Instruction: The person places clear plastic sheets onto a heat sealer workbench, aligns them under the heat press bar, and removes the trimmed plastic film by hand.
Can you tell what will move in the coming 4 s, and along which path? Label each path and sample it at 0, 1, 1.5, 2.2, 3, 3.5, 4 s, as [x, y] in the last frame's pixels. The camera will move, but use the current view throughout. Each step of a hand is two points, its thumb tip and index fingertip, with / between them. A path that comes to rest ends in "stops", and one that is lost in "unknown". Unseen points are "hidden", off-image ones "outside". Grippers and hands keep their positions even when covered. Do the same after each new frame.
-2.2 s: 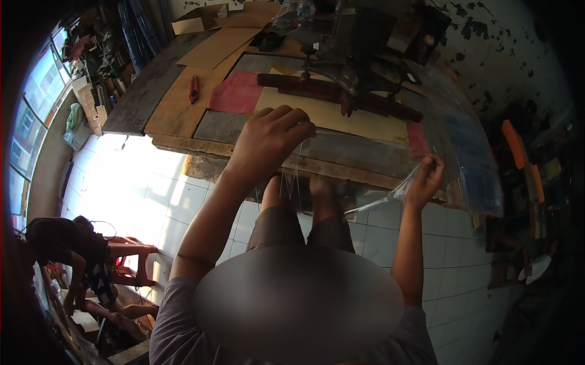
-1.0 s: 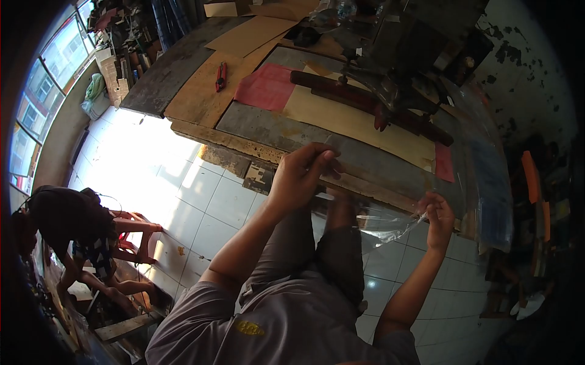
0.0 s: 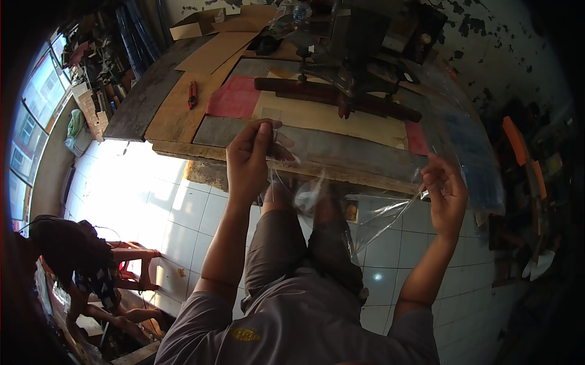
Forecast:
clear plastic sheet: [343, 182] [334, 190] [335, 191] [332, 190] [329, 184] [342, 183] [343, 180]
left hand: [266, 126]/[278, 125] [254, 132]/[266, 134] [251, 138]/[264, 139] [248, 138]/[262, 140] [258, 143]/[271, 143] [275, 140]/[285, 136] [276, 128]/[283, 129]
right hand: [426, 174]/[427, 163] [420, 173]/[421, 176] [422, 171]/[424, 173] [421, 173]/[426, 159] [421, 162]/[419, 163] [427, 162]/[424, 163] [421, 154]/[419, 153]

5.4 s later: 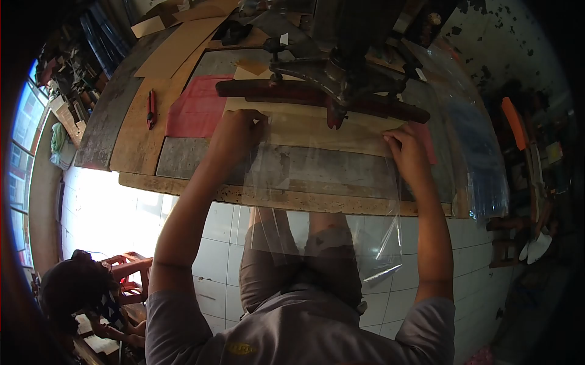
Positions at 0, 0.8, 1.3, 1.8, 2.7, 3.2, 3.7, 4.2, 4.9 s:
clear plastic sheet: [325, 187] [336, 174] [334, 177] [330, 169] [333, 178] [332, 175] [338, 176] stops
left hand: [263, 123]/[262, 118] [272, 114]/[273, 107] [270, 112]/[272, 106] [268, 113]/[269, 111] [271, 117]/[271, 111] [236, 160]/[235, 146] [230, 194]/[207, 189] stops
right hand: [389, 137]/[386, 133] [394, 128]/[391, 122] [395, 128]/[393, 121] [392, 127]/[389, 118] [396, 130]/[395, 122] [417, 173]/[415, 160] [414, 222]/[433, 206] stops

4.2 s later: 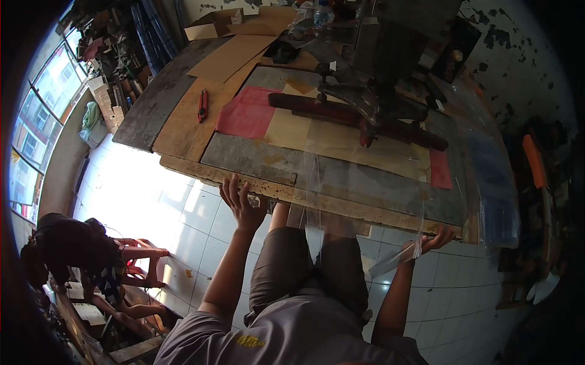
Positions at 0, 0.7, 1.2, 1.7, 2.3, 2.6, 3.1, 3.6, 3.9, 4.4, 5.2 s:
clear plastic sheet: [366, 188] [366, 188] [366, 188] [366, 188] [366, 188] [366, 188] [366, 188] [362, 194] [364, 187] [352, 198] [345, 189]
left hand: [261, 193]/[248, 183] [263, 190]/[247, 182] [263, 190]/[247, 182] [265, 189]/[247, 182] [265, 189]/[247, 182] [263, 190]/[248, 183] [262, 193]/[247, 183] [258, 195]/[247, 183] [257, 197]/[247, 184] [263, 179]/[249, 160] [304, 159]/[301, 160]

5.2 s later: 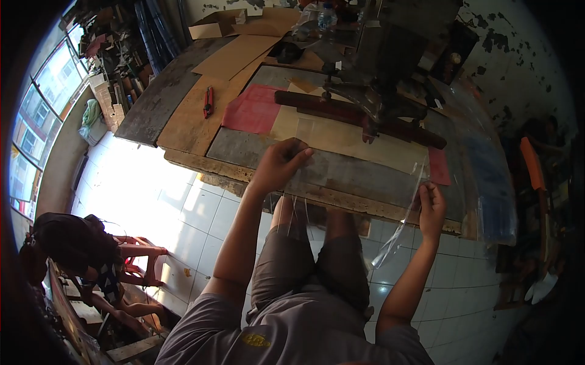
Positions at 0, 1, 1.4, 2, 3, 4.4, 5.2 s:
left hand: [311, 152]/[307, 154] [310, 154]/[306, 155] [310, 153]/[305, 157] [310, 154]/[305, 155] [309, 153]/[305, 153] [309, 150]/[306, 154] [301, 144]/[306, 150]

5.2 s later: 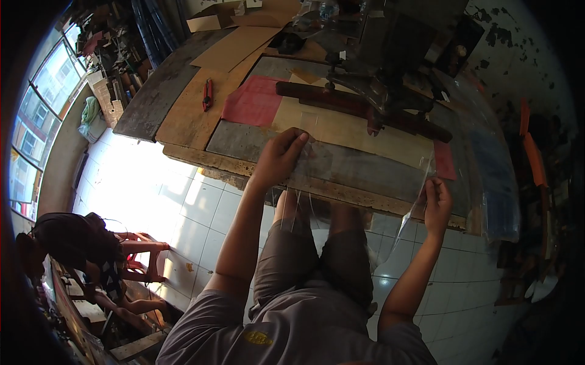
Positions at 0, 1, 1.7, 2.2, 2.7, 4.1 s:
left hand: [305, 136]/[310, 143] [304, 135]/[305, 143] [308, 139]/[307, 131] [308, 139]/[308, 137] [307, 140]/[307, 138] [308, 142]/[306, 142]

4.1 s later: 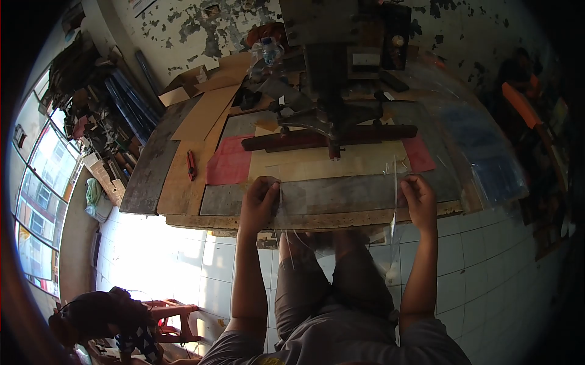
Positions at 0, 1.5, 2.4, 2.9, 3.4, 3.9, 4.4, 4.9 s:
right hand: [404, 182]/[402, 183] [406, 180]/[404, 177] [406, 182]/[405, 173] [402, 184]/[402, 171] [402, 183]/[403, 174] stops

